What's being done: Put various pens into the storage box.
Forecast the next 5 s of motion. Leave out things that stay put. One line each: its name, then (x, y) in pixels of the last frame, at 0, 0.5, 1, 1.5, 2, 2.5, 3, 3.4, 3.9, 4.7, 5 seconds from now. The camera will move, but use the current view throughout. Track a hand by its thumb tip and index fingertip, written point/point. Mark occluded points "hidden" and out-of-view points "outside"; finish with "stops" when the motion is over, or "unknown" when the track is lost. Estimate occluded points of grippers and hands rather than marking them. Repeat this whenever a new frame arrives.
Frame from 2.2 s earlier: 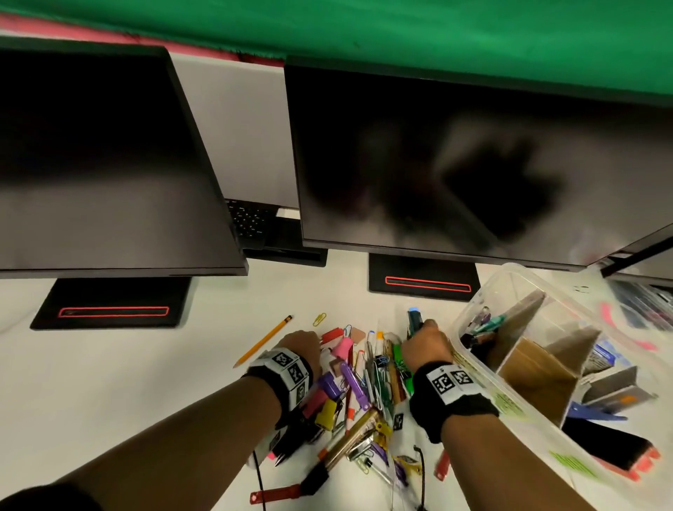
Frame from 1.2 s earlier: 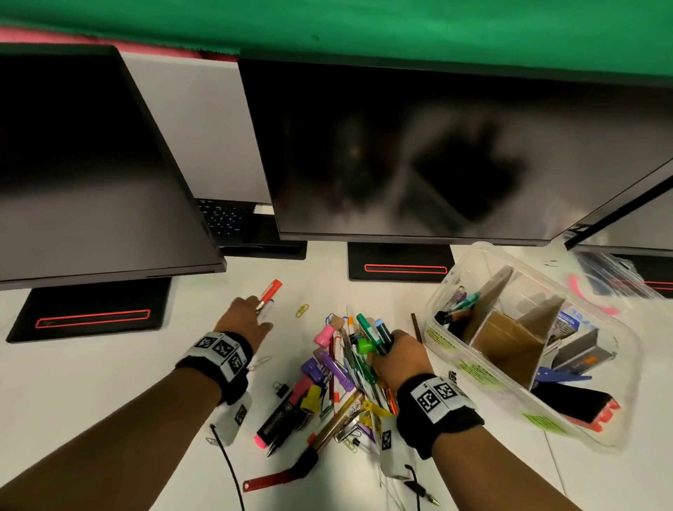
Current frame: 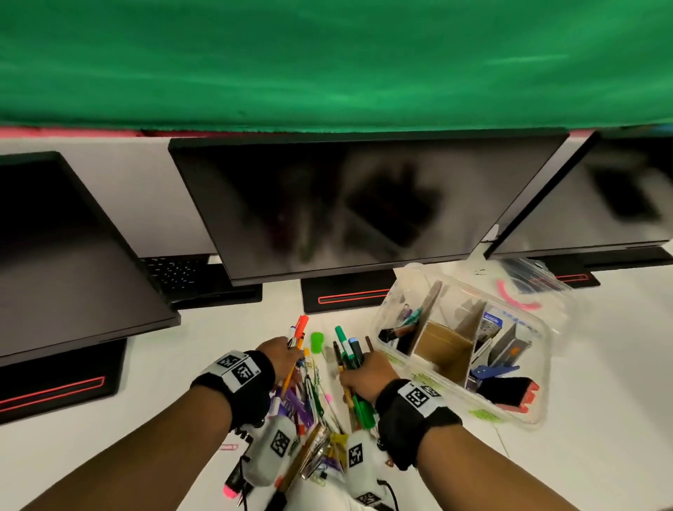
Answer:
bunch of blue and green markers: (353, 369) (442, 315) (461, 327) (394, 327) (406, 324) stops
orange-capped white marker: (298, 333) (401, 289) (411, 292) (400, 280) (413, 295) (402, 303) stops
orange pencil: (292, 363) (402, 306) (414, 306) (408, 312) (403, 319) (397, 325) stops
pink cap eraser: (274, 361) (274, 361) (274, 361) (274, 361) (274, 361) (274, 361) (274, 361) (281, 296) (254, 306) (218, 318) (218, 318)
green cap eraser: (317, 341) (317, 341) (317, 341) (317, 341) (317, 341) (317, 341) (322, 358) (325, 369) (329, 380) (346, 349) (346, 349)
left hand: (301, 350)/(296, 361) (403, 320)/(397, 316) (412, 320)/(396, 309) (405, 299)/(392, 302) (416, 296)/(418, 294) (266, 333)/(277, 332) (259, 337)/(270, 321) (280, 322)/(296, 303) (251, 378)/(269, 359) (289, 374)/(279, 373) (299, 380)/(284, 381)
right hand: (340, 376)/(344, 376) (426, 313)/(431, 312) (452, 329)/(457, 328) (416, 298)/(419, 303) (442, 344)/(448, 348) (330, 381)/(324, 380) (312, 346)/(305, 336) (307, 368)/(298, 364) (333, 382)/(321, 373) (339, 373)/(350, 358) (323, 373)/(333, 373)

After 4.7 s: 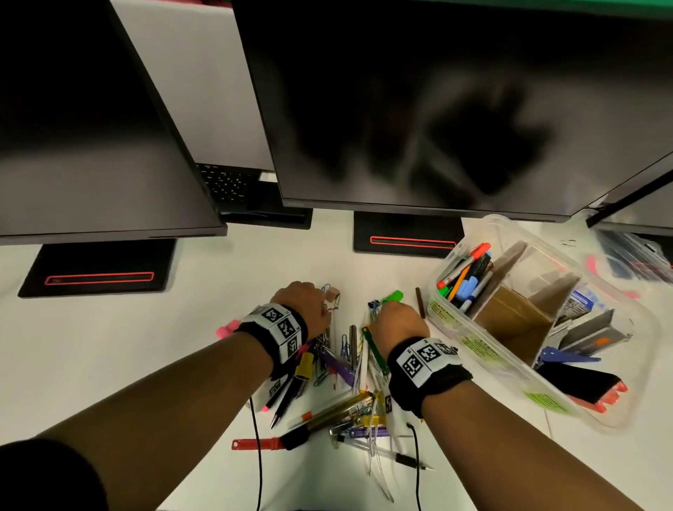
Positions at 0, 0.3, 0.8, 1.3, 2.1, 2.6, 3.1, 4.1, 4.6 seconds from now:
green cap eraser: (393, 297) (393, 297) (383, 277) (391, 264) stops
bunch of gold and white pens: hidden hidden hidden hidden (334, 284) (304, 318) (344, 404) (349, 344) (354, 309)
bunch of red and white pens: hidden hidden hidden hidden hidden (401, 358) (408, 346) (406, 352) (413, 320)
left hand: (329, 308)/(318, 306) (337, 317)/(322, 314) (319, 303)/(307, 304) (344, 314)/(333, 298) (336, 286)/(329, 282) (316, 302)/(318, 302) (339, 419)/(336, 379) (348, 376)/(331, 367) (370, 332)/(352, 341)
right hand: (381, 319)/(395, 306) (364, 315)/(373, 318) (375, 281)/(371, 295) (400, 293)/(403, 291) (396, 311)/(399, 303) (388, 324)/(397, 332) (388, 375)/(399, 372) (405, 352)/(414, 355) (415, 321)/(419, 328)

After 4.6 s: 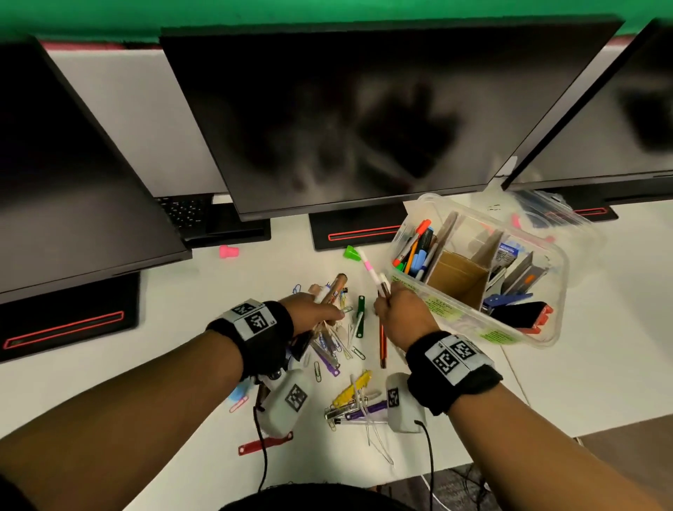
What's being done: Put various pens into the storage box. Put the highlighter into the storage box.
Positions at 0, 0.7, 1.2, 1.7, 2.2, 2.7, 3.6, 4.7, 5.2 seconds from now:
pink and black highlighter: (270, 382) (270, 382) (270, 382) (270, 382) (270, 382) (265, 377) (291, 343) (228, 321) (305, 292)
bunch of gold and white pens: (326, 300) (393, 228) (425, 223) (414, 242) stops
bunch of red and white pens: (381, 300) (407, 250) (416, 248) (425, 246) stops
clear pen with black grip: (384, 423) (384, 423) (384, 423) (384, 423) hidden hidden (363, 358) (359, 330) (361, 297)
yellow paper fastener: (352, 389) (352, 389) (352, 389) (352, 389) (353, 368) (353, 349) (361, 342) (349, 348) (346, 352)
purple paper fastener: (366, 410) (366, 410) (366, 410) (366, 410) (373, 397) (380, 383) hidden (365, 387) (365, 387)
left hand: (343, 314)/(328, 325) (422, 235)/(419, 238) (447, 224)/(430, 216) (375, 242)/(385, 242) (251, 371)/(254, 366) (276, 372)/(264, 352) (292, 374)/(280, 322) (236, 341)/(235, 335) (312, 306)/(321, 291)
right hand: (379, 296)/(384, 302) (425, 227)/(425, 229) (443, 301)/(435, 292) (409, 272)/(407, 281) (340, 435)/(329, 412) (360, 343)/(356, 337) (373, 366)/(373, 367) (366, 341)/(369, 334) (349, 283)/(344, 298)

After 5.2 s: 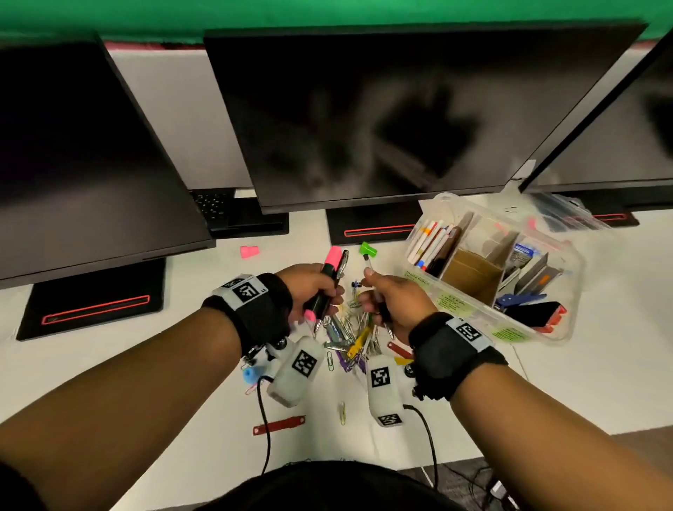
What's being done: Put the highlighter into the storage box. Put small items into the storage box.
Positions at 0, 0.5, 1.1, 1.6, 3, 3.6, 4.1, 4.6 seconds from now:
pink and black highlighter: (323, 282) (438, 227) (441, 232) stops
clear pen with black grip: (376, 290) (402, 262) (428, 235) (428, 235) (428, 235) hidden hidden hidden
purple cap eraser: (284, 323) (284, 323) (284, 323) (284, 323) hidden (275, 325) (334, 326) (479, 276)
blue cap eraser: (250, 373) (250, 373) (250, 373) (250, 373) (250, 373) hidden hidden (445, 265)
left hand: (330, 294)/(339, 281) (448, 218)/(444, 220) (315, 242)/(326, 246) (255, 263)/(264, 237) (341, 281)/(349, 280) (266, 381)/(259, 352) (305, 339)/(305, 329) (445, 263)/(451, 255)
right hand: (366, 274)/(361, 288) (460, 221)/(449, 219) (360, 259)/(351, 256) (351, 271)/(348, 249) (384, 300)/(375, 304) (285, 337)/(265, 328) (340, 328)/(326, 318) (469, 281)/(461, 264)

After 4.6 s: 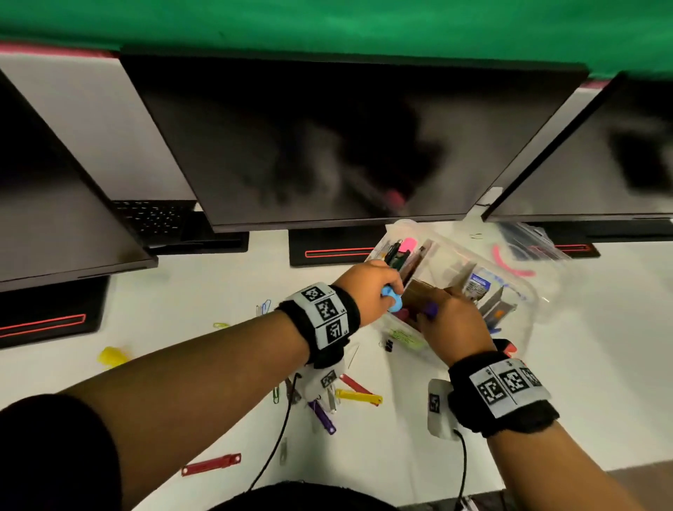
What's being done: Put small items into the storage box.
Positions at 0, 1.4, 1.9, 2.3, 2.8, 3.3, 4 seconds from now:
purple cap eraser: (429, 310) hidden hidden hidden hidden (416, 322) (416, 322)
blue cap eraser: (392, 299) (399, 284) hidden hidden hidden hidden hidden
left hand: (392, 296)/(400, 288) (360, 297)/(364, 291) (299, 291)/(317, 278) (179, 336)/(180, 318) (193, 332)/(212, 325) (249, 339)/(245, 331) (252, 329)/(247, 319)
right hand: (418, 316)/(412, 296) (399, 279)/(398, 276) (337, 298)/(331, 295) (288, 310)/(274, 301) (295, 316)/(282, 311) (338, 346)/(335, 338) (310, 346)/(310, 341)

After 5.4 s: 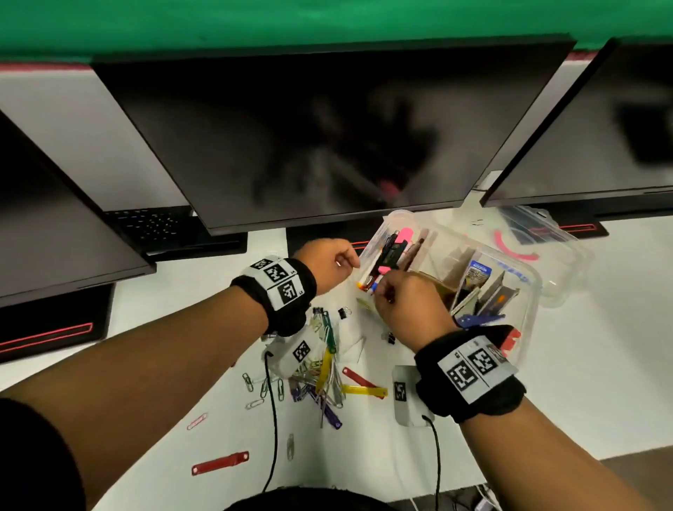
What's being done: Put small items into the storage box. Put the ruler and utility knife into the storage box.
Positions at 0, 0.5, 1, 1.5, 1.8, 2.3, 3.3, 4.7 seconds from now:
left hand: (346, 265)/(358, 265) (287, 334)/(299, 328) (306, 349)/(314, 346) (321, 353)/(324, 353) (305, 352)/(308, 354) (301, 349)/(309, 339) (315, 301)/(328, 293) (304, 350)/(298, 344)
right hand: (380, 290)/(377, 297) (330, 337)/(325, 334) (323, 328)/(315, 323) (327, 337)/(321, 331) (324, 336)/(318, 327) (321, 333)/(315, 322) (360, 323)/(355, 323) (329, 317)/(337, 310)

